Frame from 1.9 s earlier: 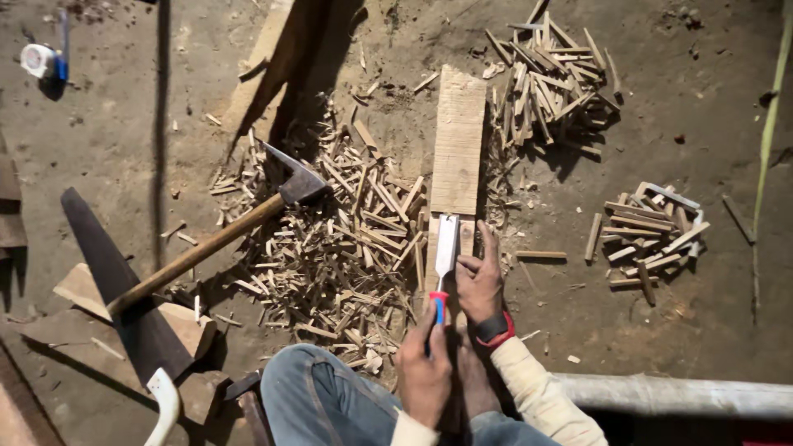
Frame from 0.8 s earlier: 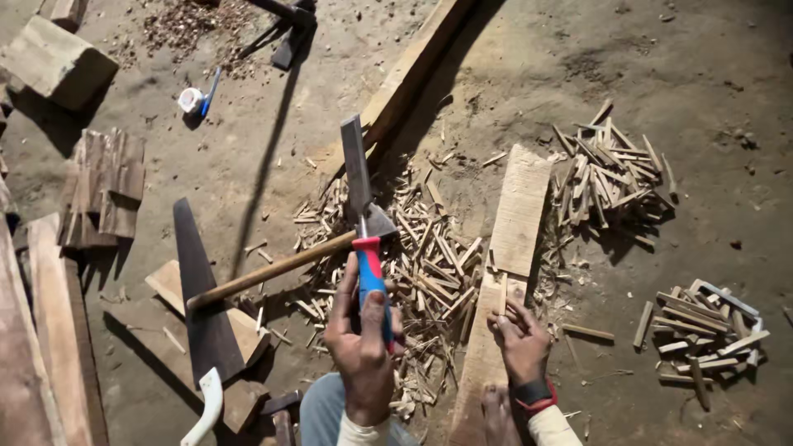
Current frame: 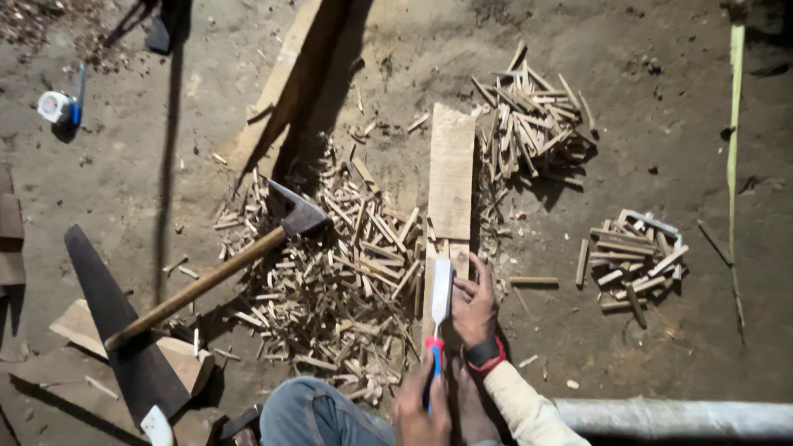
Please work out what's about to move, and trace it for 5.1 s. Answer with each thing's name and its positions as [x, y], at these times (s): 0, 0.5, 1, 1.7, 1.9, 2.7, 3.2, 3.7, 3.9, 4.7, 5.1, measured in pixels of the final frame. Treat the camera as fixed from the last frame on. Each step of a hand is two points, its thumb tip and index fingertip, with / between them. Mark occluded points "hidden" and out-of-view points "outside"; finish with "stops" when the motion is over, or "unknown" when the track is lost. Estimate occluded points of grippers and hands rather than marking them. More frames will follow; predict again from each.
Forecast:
chisel with blue and red handle: [436, 334] [436, 346] [437, 337] [438, 330] [439, 313] [434, 338] [436, 350] [438, 324] [437, 339] [435, 326] [436, 338]
left hand: [437, 378]/[427, 350] [438, 384]/[428, 356] [437, 389]/[428, 362] [439, 366]/[430, 341] [439, 357]/[431, 333] [433, 384]/[423, 353] [432, 396]/[424, 369] [434, 372]/[428, 347] [434, 386]/[426, 362] [434, 366]/[426, 344] [436, 369]/[427, 347]
right hand: [450, 286]/[471, 256] [447, 291]/[469, 256] [447, 293]/[471, 259] [443, 283]/[467, 249] [446, 284]/[466, 253] [452, 282]/[455, 263] [447, 283]/[446, 272] stops

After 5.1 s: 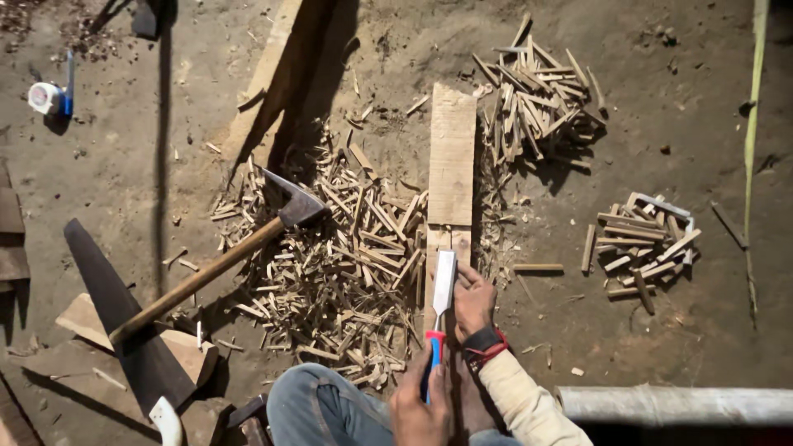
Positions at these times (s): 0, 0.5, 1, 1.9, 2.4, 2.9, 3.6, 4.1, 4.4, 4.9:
chisel with blue and red handle: [437, 326] [440, 301] [440, 323] [421, 305] [421, 305] [419, 304] [437, 317] [441, 330] [439, 305] [438, 331]
small wooden peg: [449, 240] [448, 231] [449, 239] [462, 242] [463, 236] [468, 237] [451, 236] [451, 242] [451, 232] [449, 242]
left hand: [437, 357]/[428, 334] [440, 351]/[432, 327] [440, 352]/[432, 329] [429, 345]/[415, 319] [433, 348]/[416, 319] [424, 343]/[407, 316] [437, 366]/[427, 335] [441, 377]/[432, 350] [440, 351]/[433, 325] [438, 371]/[430, 344]
right hand: [449, 266]/[449, 252] [448, 270]/[450, 253] [444, 269]/[445, 255] [465, 255]/[462, 243] [464, 247]/[465, 233] [476, 248]/[472, 230] [457, 268]/[466, 243] [453, 272]/[480, 237] stops

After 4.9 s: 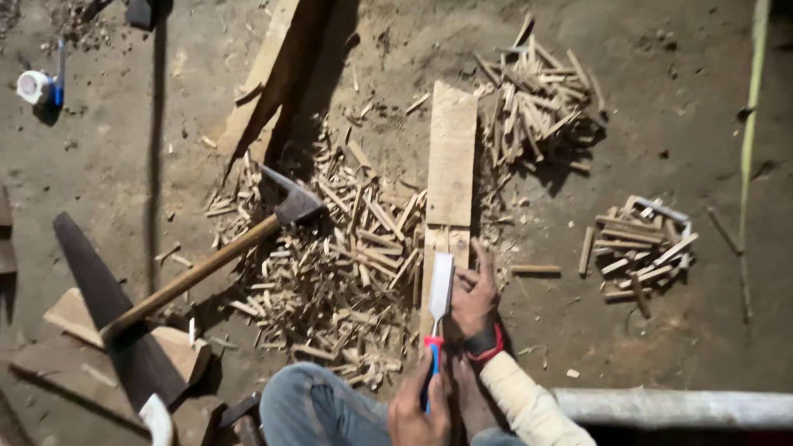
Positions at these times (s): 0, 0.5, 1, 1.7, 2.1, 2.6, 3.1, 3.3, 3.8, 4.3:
chisel with blue and red handle: [435, 332] [433, 336] [434, 331] [435, 306] [425, 313] [430, 331] [434, 312] [437, 316] [439, 311] [427, 304]
small wooden peg: [447, 243] [446, 244] [446, 242] [447, 238] [446, 249] [450, 252] [453, 253] [455, 253] [457, 251] [456, 259]
left hand: [435, 373]/[427, 346] [436, 381]/[427, 353] [435, 379]/[427, 352] [433, 356]/[426, 334] [419, 355]/[412, 329] [427, 380]/[417, 351] [434, 359]/[425, 335] [437, 359]/[430, 333] [439, 354]/[430, 331] [423, 345]/[416, 321]

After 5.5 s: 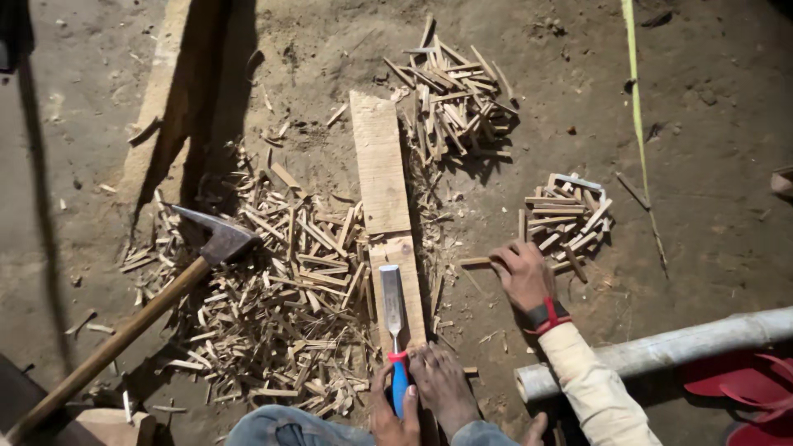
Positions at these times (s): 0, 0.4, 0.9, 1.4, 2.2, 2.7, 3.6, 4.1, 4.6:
chisel with blue and red handle: [396, 347] [401, 308] [375, 339] [379, 352] [398, 366] [392, 308] [396, 340] [390, 307] [390, 301]
small wooden peg: [483, 260] [469, 256] [410, 265] [394, 256] [392, 256] [397, 252] [392, 250] [394, 245] [391, 242]
left hand: [411, 378]/[383, 352] [407, 348]/[393, 322] [386, 384]/[365, 360] [394, 404]/[369, 372] [404, 417]/[387, 390] [400, 360]/[385, 338] [400, 374]/[389, 351] [396, 352]/[387, 332] [390, 347]/[381, 325]
right hand: [495, 266]/[495, 257] [475, 273]/[475, 261] [409, 286]/[410, 269] [402, 282]/[408, 249] [398, 280]/[413, 245] [401, 277]/[418, 242] [394, 278]/[417, 239] [398, 276]/[416, 239] [396, 278]/[412, 245]

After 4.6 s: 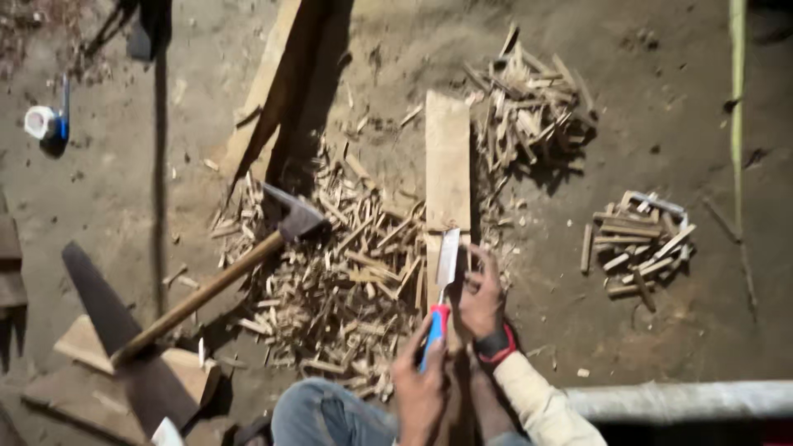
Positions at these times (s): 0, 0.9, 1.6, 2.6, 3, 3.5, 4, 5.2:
chisel with blue and red handle: [442, 300] [443, 350] [443, 329] [442, 320] [401, 302] [425, 333] [445, 342] [437, 297]
left hand: [438, 344]/[431, 321] [444, 397]/[433, 366] [445, 377]/[434, 351] [449, 359]/[437, 337] [406, 352]/[392, 325] [429, 380]/[413, 353] [444, 396]/[433, 368] [435, 331]/[427, 310]
right hand: [450, 278]/[470, 249] [458, 282]/[474, 246] [451, 281]/[475, 244] [451, 281]/[478, 241] [449, 268]/[460, 243] [453, 276]/[455, 255] [453, 278]/[475, 239] [455, 272]/[470, 236]

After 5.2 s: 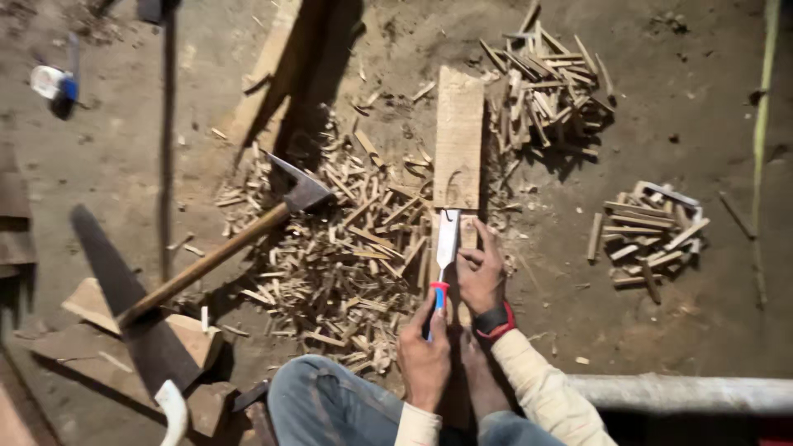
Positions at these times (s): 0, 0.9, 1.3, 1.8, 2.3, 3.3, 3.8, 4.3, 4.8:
chisel with blue and red handle: [440, 278] [442, 319] [443, 284] [446, 283] [433, 338] stops
small wooden peg: [451, 221] [451, 230] [453, 226] [454, 226] [495, 268] [602, 227] [705, 214] hidden hidden
left hand: [437, 311]/[429, 290] [441, 364]/[433, 339] [443, 331]/[437, 311] [443, 323]/[436, 300] [436, 370]/[424, 342] [446, 361]/[425, 330] [442, 363]/[421, 332] stops
right hand: [459, 254]/[477, 219] [464, 260]/[473, 229] [461, 258]/[472, 228] [454, 253]/[469, 222] [502, 250]/[504, 234] [590, 225]/[601, 218] [720, 208]/[720, 207] [685, 138]/[681, 123] [655, 288]/[670, 278]

